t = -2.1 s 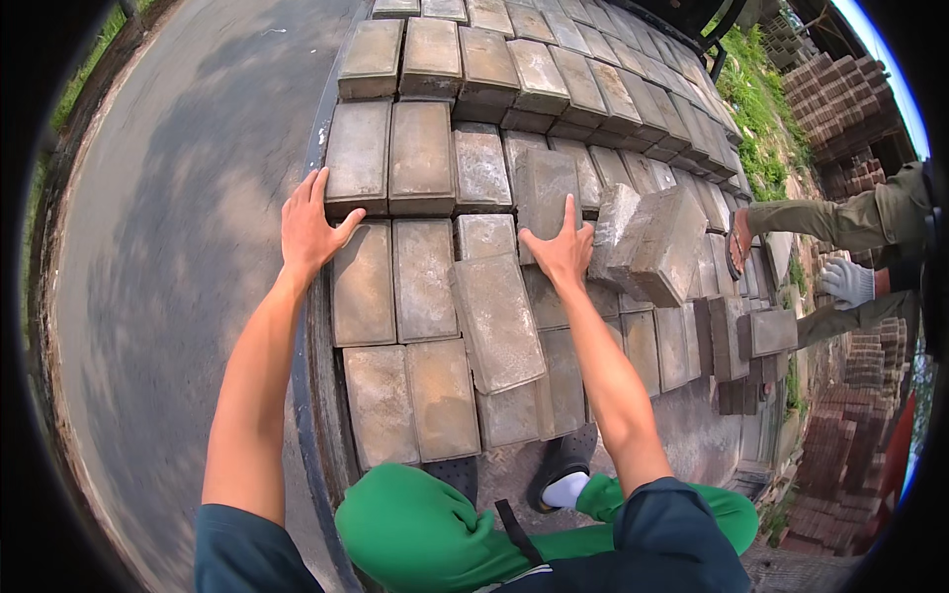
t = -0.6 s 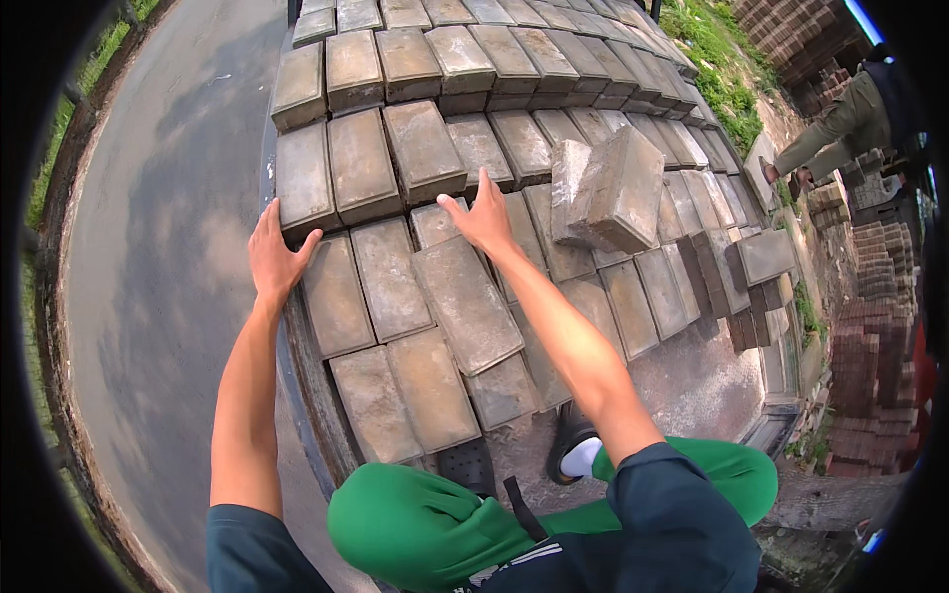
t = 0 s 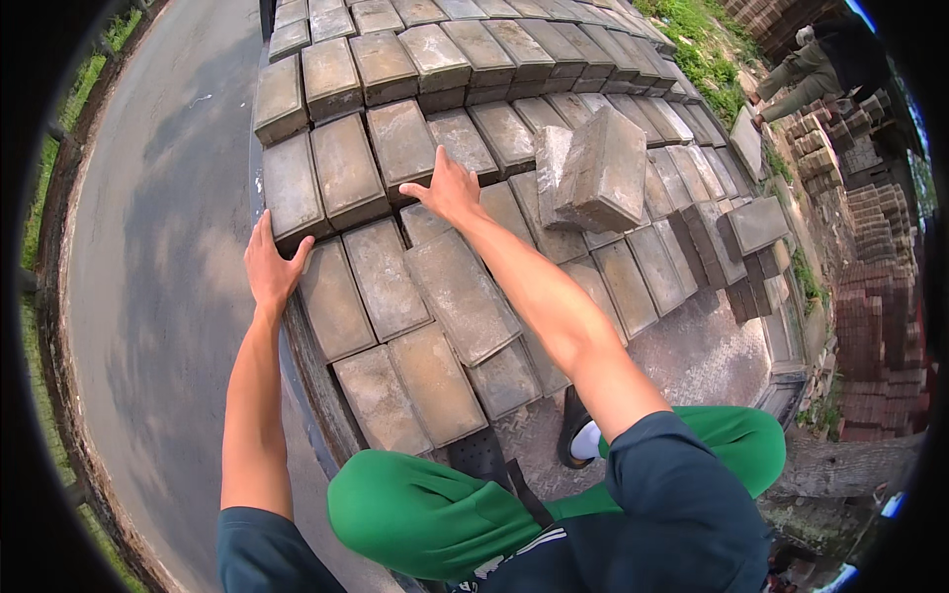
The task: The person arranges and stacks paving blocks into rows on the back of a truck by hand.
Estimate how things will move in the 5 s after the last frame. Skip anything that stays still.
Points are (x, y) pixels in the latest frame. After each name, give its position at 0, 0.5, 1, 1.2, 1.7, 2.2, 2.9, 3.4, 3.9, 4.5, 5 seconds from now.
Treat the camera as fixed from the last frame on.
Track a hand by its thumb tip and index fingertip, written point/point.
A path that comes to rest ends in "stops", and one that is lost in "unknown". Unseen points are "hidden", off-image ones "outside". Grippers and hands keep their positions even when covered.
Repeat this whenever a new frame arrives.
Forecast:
mottled gray paving block: (463, 296) (448, 284) (486, 230) (476, 156) (442, 141) stops
tan-gray paving block: (611, 169) (611, 169) (611, 169) (611, 169) (611, 169) (611, 169) (602, 163) (472, 269) (320, 295) stops
left hand: (309, 237)/(265, 209) (298, 239)/(256, 214) (299, 247)/(256, 220) (298, 246)/(254, 218) (297, 258)/(248, 224) (293, 249)/(251, 219) (301, 237)/(259, 212) (271, 232)/(252, 221) (276, 233)/(256, 217) (298, 253)/(255, 223) (283, 240)/(260, 219)
right hand: (401, 192)/(446, 146) (438, 348)/(473, 277) (489, 256)/(511, 221) (466, 177)/(500, 147) (470, 144)/(471, 141) (456, 160)/(480, 130) (586, 182)/(640, 155) (475, 310)/(510, 238) (330, 331)/(363, 274) (333, 338)/(355, 284) (328, 330)/(354, 282)

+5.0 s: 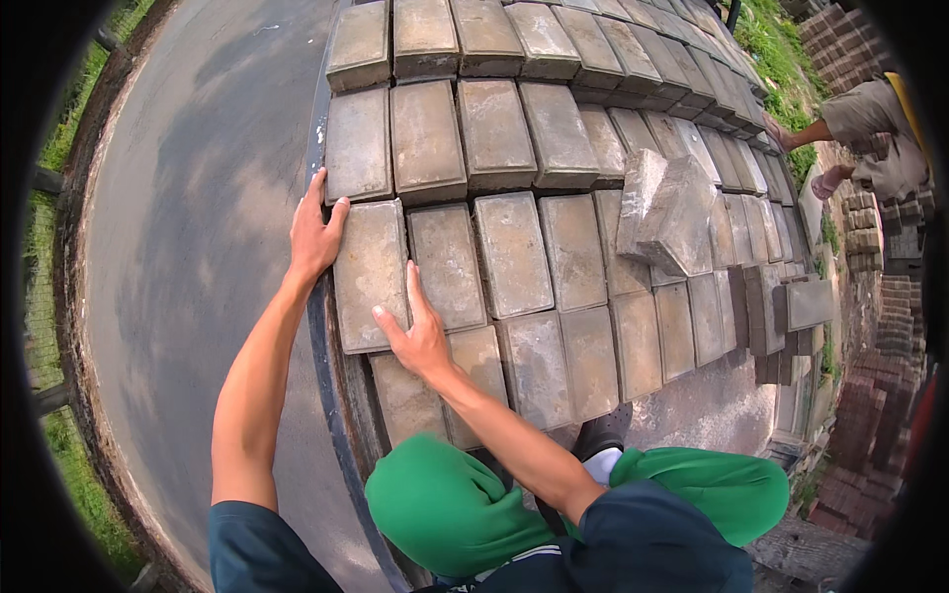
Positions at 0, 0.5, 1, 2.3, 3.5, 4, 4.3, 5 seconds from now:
white-flecked gray paving block: (678, 216) (677, 215) (663, 220) (444, 262) stops
white-stained paving block: (639, 197) (639, 197) (639, 197) (639, 197) (576, 264) (509, 252) (514, 248) (523, 252)
left hand: (344, 200)/(321, 171) (329, 193)/(309, 170) (342, 192)/(315, 168) (344, 198)/(315, 168) (342, 199)/(313, 170) (340, 200)/(310, 172) (342, 202)/(313, 172) (392, 181)/(376, 143)
right hand: (378, 311)/(414, 264) (624, 227)/(677, 216) (639, 228)/(695, 217) (453, 286)/(487, 254) (553, 291)/(605, 243) (521, 270)/(544, 241) (526, 261)/(546, 242) (626, 285)/(628, 259)

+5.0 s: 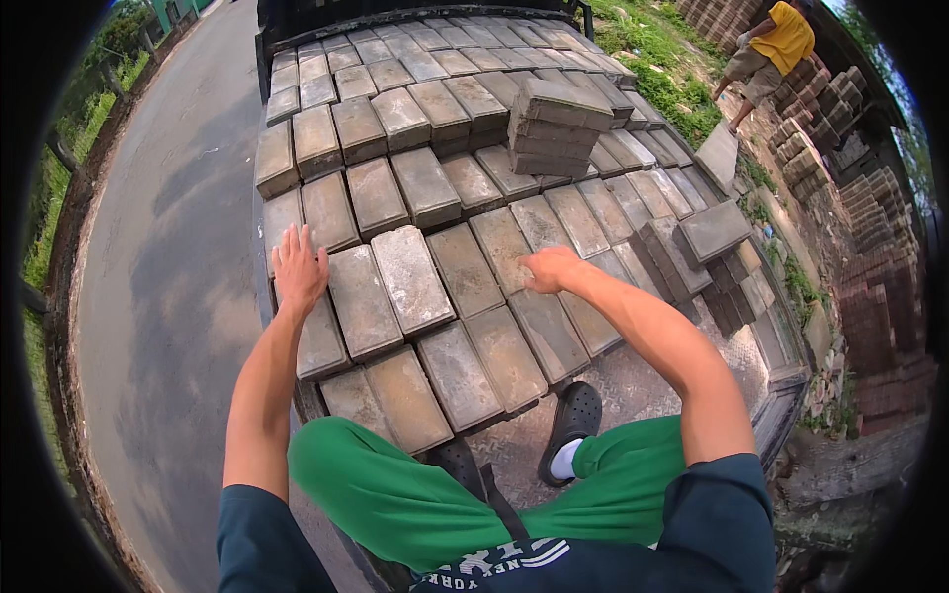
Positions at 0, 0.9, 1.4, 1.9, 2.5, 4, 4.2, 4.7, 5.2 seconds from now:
dark gray paving block: (565, 98) (556, 101) (552, 105) (560, 142) (504, 253) (451, 259) (457, 255) (463, 272) (463, 272)
left hand: (320, 253)/(304, 228) (446, 241)/(430, 229) (432, 285)/(414, 246) (437, 277)/(418, 237) (440, 268)/(421, 234) (455, 303)/(444, 260) (466, 304)/(454, 260) (480, 314)/(457, 270) unknown
right hand: (525, 285)/(524, 265) (558, 123)/(578, 83) (548, 128)/(539, 81) (555, 172)/(553, 115) (495, 272)/(533, 230) (456, 275)/(465, 257) (464, 268)/(476, 249) (563, 143)/(560, 91) (559, 158)/(570, 117)

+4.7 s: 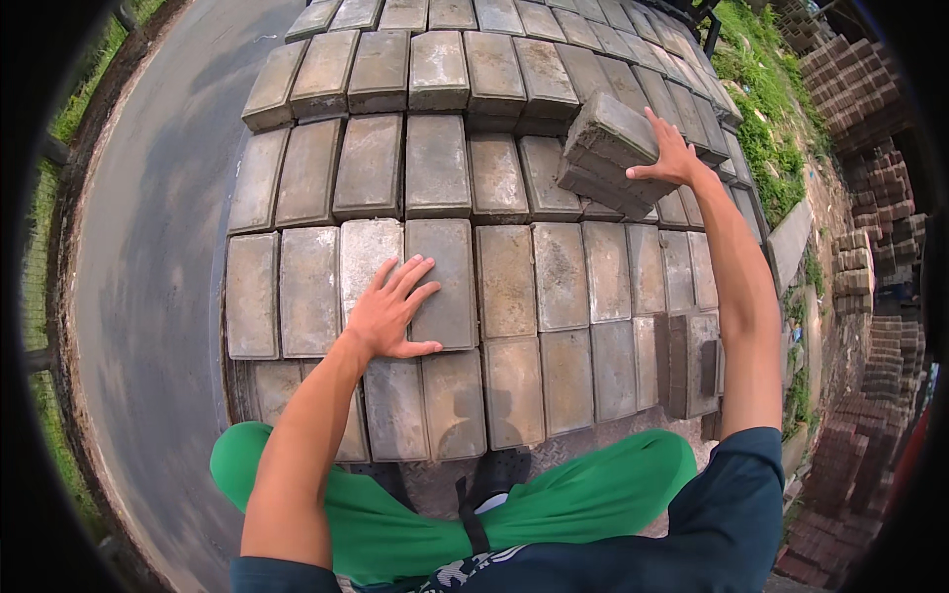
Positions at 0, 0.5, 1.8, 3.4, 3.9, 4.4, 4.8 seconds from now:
gray paving block: (620, 136) (619, 158) (494, 169) stops
gray paving block: (605, 170) (605, 170) (605, 170) (598, 150) (606, 164) (575, 274) (568, 279)
right hand: (627, 167)/(648, 101) (614, 185)/(648, 138) (490, 168)/(526, 151) (583, 174)/(613, 133) (595, 184)/(622, 135) (553, 288)/(601, 246) (543, 286)/(592, 249)

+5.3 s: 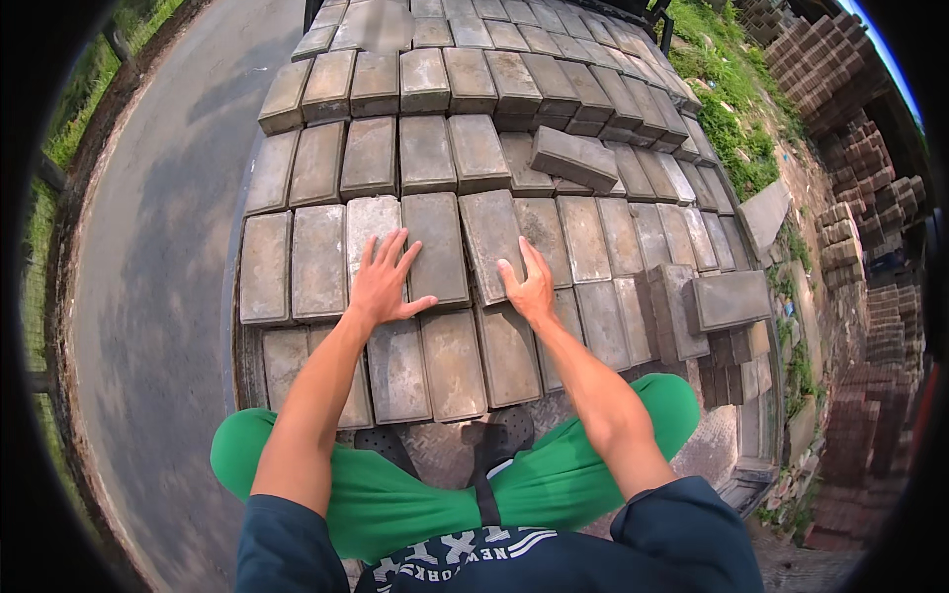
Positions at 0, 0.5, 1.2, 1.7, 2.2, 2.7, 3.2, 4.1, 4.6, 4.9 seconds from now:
dark gray paving block: (574, 159) (574, 159) (565, 154) (568, 161) (525, 157) stops
right hand: (498, 261)/(522, 236) (498, 265)/(518, 246) (567, 182)/(591, 139) (586, 196)/(586, 145) (521, 170)/(554, 157) (557, 154)/(553, 153) (537, 181)/(547, 173) (731, 330)/(727, 272) (724, 328)/(716, 264) (725, 331)/(713, 271)

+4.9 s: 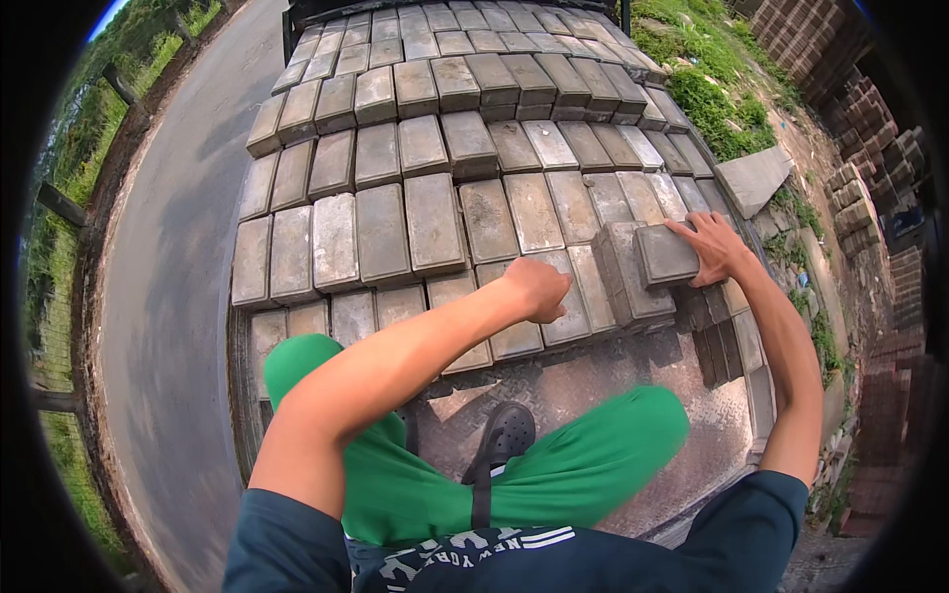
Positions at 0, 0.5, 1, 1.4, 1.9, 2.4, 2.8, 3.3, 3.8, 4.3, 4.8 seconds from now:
smooth gray paving block: (672, 252) (558, 245) (485, 211) stops
dusty gray paving block: (635, 273) (635, 273) (635, 273) (635, 273) (635, 273) (637, 265) (628, 261) (548, 177) (506, 137) (502, 128) (510, 133)
left hand: (559, 312)/(552, 287) (498, 364)/(492, 357) (471, 377)/(472, 370) (471, 387)/(472, 363) (495, 380)/(501, 366) (495, 381)/(491, 366) (490, 351)/(488, 322) (482, 253)/(467, 207) (485, 254)/(473, 213) (483, 251)/(471, 209) (479, 246)/(467, 205)
right hand: (697, 287)/(669, 222) (563, 277)/(589, 217) (497, 220)/(522, 209) (506, 214)/(523, 212) (544, 231)/(554, 228) (617, 288)/(662, 249) (621, 281)/(663, 237) (537, 195)/(572, 164) (520, 153)/(529, 141) (514, 146)/(519, 133) (511, 168)/(541, 149)

